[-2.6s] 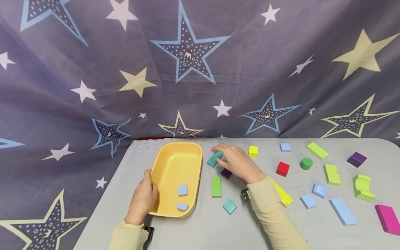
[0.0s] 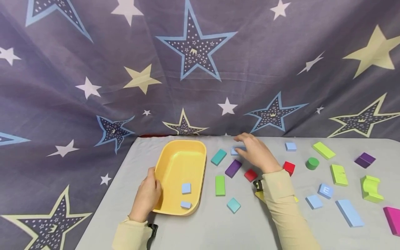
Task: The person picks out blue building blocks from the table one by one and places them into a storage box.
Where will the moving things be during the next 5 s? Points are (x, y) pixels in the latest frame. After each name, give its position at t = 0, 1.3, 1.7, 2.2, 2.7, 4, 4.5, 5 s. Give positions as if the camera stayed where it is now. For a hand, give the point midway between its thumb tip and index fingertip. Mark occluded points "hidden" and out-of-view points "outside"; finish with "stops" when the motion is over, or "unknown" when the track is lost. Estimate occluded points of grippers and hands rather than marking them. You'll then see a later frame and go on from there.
light blue rectangular block: (238, 151) (238, 151) (238, 151) (238, 151) (238, 150) (237, 150) (233, 147) (230, 146)
yellow cylinder block: (261, 197) (261, 197) (261, 197) (262, 194) (260, 205) (255, 218) stops
right hand: (229, 144) (239, 149) (240, 150) (241, 150) (241, 153) (239, 151) (234, 148) (231, 146)

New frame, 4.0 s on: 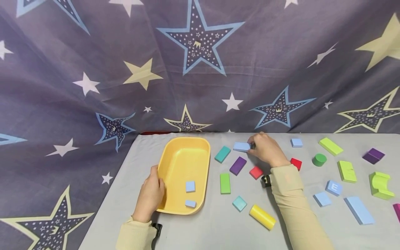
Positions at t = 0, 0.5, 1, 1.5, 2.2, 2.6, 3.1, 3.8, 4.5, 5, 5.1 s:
light blue rectangular block: (242, 147) (238, 145) (235, 143) (232, 142) (226, 143) (222, 145) (218, 147) (212, 152) (204, 157) (198, 162) (197, 163)
right hand: (244, 148) (239, 145) (236, 143) (233, 143) (227, 143) (222, 145) (218, 148) (212, 152) (204, 156) (199, 161) (198, 161)

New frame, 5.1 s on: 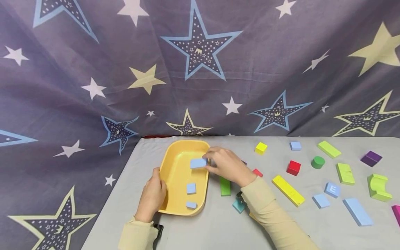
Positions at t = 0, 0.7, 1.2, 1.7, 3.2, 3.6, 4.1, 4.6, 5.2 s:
light blue rectangular block: (198, 164) (197, 167) (197, 169) (199, 170) (196, 175) stops
right hand: (199, 163) (196, 165) (193, 167) (196, 170) (195, 170) (197, 169) (204, 170) (214, 166) (223, 160)

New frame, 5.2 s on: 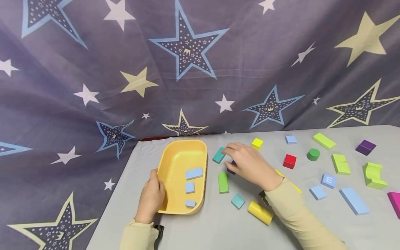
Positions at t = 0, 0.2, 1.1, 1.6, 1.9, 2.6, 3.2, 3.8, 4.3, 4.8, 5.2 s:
right hand: (218, 158) (222, 154) (239, 143) (247, 138) (254, 136) (263, 133) (268, 134) (272, 134) (276, 137) (278, 138) (282, 138)

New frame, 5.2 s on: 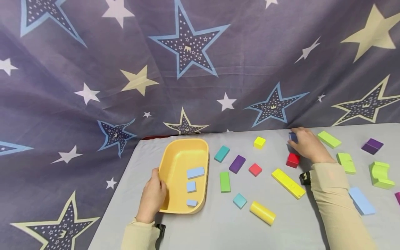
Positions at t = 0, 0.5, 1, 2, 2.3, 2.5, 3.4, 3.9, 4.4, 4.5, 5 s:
small light blue square block: (293, 137) (294, 138) (295, 139) (293, 130) (291, 129) (289, 129) (282, 131) (282, 131) (270, 135) (267, 135) (251, 133)
right hand: (285, 136) (286, 139) (287, 140) (283, 131) (281, 131) (279, 131) (273, 131) (272, 133) (263, 137) (260, 137) (245, 135)

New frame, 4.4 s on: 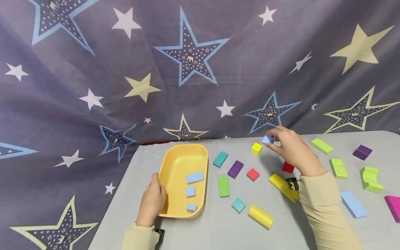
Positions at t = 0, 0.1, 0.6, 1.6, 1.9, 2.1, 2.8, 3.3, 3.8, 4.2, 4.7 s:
small light blue square block: (268, 140) (266, 140) (250, 138) (240, 141) (235, 143) (233, 144) (226, 149) (221, 153) (218, 157) (215, 158) (211, 163)
right hand: (260, 142) (258, 142) (244, 139) (233, 142) (228, 144) (225, 145) (218, 151) (214, 155) (211, 158) (208, 159) (204, 164)

